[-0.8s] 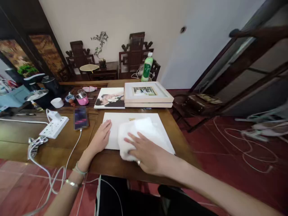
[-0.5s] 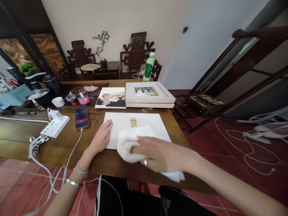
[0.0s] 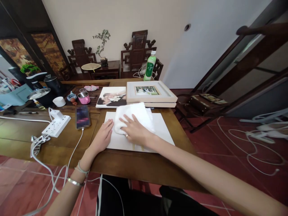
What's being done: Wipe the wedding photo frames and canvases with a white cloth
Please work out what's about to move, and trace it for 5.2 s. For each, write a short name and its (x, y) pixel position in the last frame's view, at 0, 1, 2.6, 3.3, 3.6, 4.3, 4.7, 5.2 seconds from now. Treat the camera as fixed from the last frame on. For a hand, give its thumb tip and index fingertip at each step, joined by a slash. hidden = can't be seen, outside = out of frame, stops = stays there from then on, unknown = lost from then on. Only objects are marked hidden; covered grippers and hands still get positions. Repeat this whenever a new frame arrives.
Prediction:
white cloth: (133, 118) (131, 119) (158, 116) (163, 124) (172, 153) (157, 114) (168, 137) (160, 121)
left hand: (112, 130)/(116, 123) (108, 123)/(113, 119) (113, 130)/(117, 124) stops
right hand: (128, 135)/(120, 129) (121, 134)/(116, 128) (154, 115)/(148, 113) (163, 134)/(155, 133) (187, 176)/(176, 176) (153, 117)/(147, 117) (176, 162)/(164, 163) (157, 130)/(150, 130)

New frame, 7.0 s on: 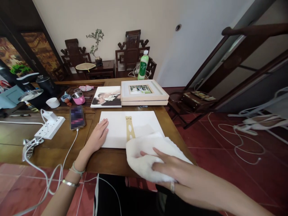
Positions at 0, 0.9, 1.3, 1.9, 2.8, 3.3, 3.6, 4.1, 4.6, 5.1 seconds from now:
white cloth: hidden (138, 137) (141, 127) (132, 133) (126, 125) (130, 130) (129, 115) (123, 140) (119, 114) (134, 113)

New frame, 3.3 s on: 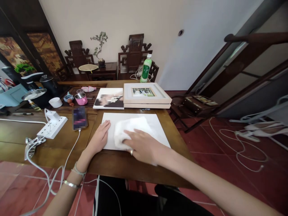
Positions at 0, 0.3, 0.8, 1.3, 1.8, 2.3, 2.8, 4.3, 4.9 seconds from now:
white cloth: (133, 132) (131, 117) (126, 142) (122, 116) (137, 115) (156, 124) (163, 142) (143, 117) (146, 139)
right hand: (132, 148)/(123, 146) (120, 127)/(116, 122) (123, 163)/(116, 161) (111, 121)/(110, 122) (126, 115)/(125, 114) (152, 135)/(145, 132) (164, 156)/(155, 150) (138, 128)/(129, 126) (145, 143)/(137, 142)

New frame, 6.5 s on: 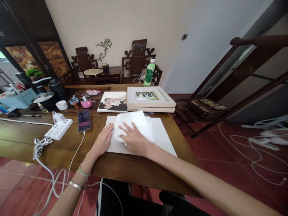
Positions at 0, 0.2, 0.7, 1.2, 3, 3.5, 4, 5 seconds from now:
white cloth: (133, 127) (132, 153) (133, 122) (139, 146) (197, 127) (164, 124) (153, 150) (153, 150)
dark wedding canvas with white back: (139, 136) (139, 136) (139, 136) (139, 136) (149, 131) (124, 141) (100, 150) (96, 123)
light wedding portrait canvas: (113, 101) (113, 101) (113, 101) (113, 101) (113, 101) (113, 101) (113, 101) (103, 95)
left hand: (112, 132)/(115, 125) (112, 132)/(115, 126) (110, 130)/(110, 121) (110, 131)/(109, 122) (114, 144)/(112, 137) unknown
right hand: (124, 143)/(119, 138) (131, 177)/(121, 175) (123, 128)/(120, 127) (148, 161)/(140, 159) (176, 110)/(180, 106) (164, 118)/(164, 119) (128, 123)/(135, 125) (115, 96)/(112, 94)

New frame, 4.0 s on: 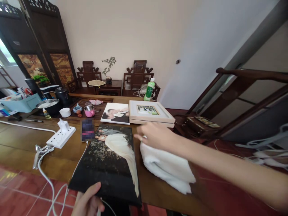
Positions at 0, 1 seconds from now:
dark wedding canvas with white back: (110, 161) (105, 133)
light wedding portrait canvas: (116, 113) (109, 106)
left hand: (105, 182)/(99, 192) (97, 142)/(96, 139)
right hand: (135, 136)/(141, 138) (121, 108)/(118, 106)

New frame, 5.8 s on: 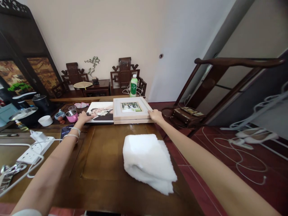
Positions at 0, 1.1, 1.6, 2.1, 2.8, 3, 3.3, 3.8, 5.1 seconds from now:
white cloth: (148, 161) (148, 161) (151, 160) (160, 155) (189, 143) (175, 141) (149, 148) (133, 151) (132, 146)
wooden frame with garden wedding photo: (132, 107) (130, 99) (97, 149) (106, 148) (124, 151) (125, 152) stops
long white cable: (36, 165) (54, 161) (26, 182) (26, 182) (52, 176) (54, 177) (59, 180) (63, 174) (57, 170)
left hand: (96, 116)/(89, 113) (108, 105)/(110, 105) (67, 156)/(69, 157) (80, 154)/(82, 153) (100, 157)/(99, 151) (101, 160)/(98, 151) (101, 158)/(106, 150) (113, 159)/(114, 150) (111, 164)/(115, 159)
right hand: (148, 113)/(150, 111) (166, 109)/(165, 113) (155, 152)/(158, 149) (163, 147)/(167, 148) (199, 135)/(210, 135) (183, 133)/(194, 132) (155, 139)/(163, 138) (142, 144)/(144, 138) (63, 155)/(56, 161)

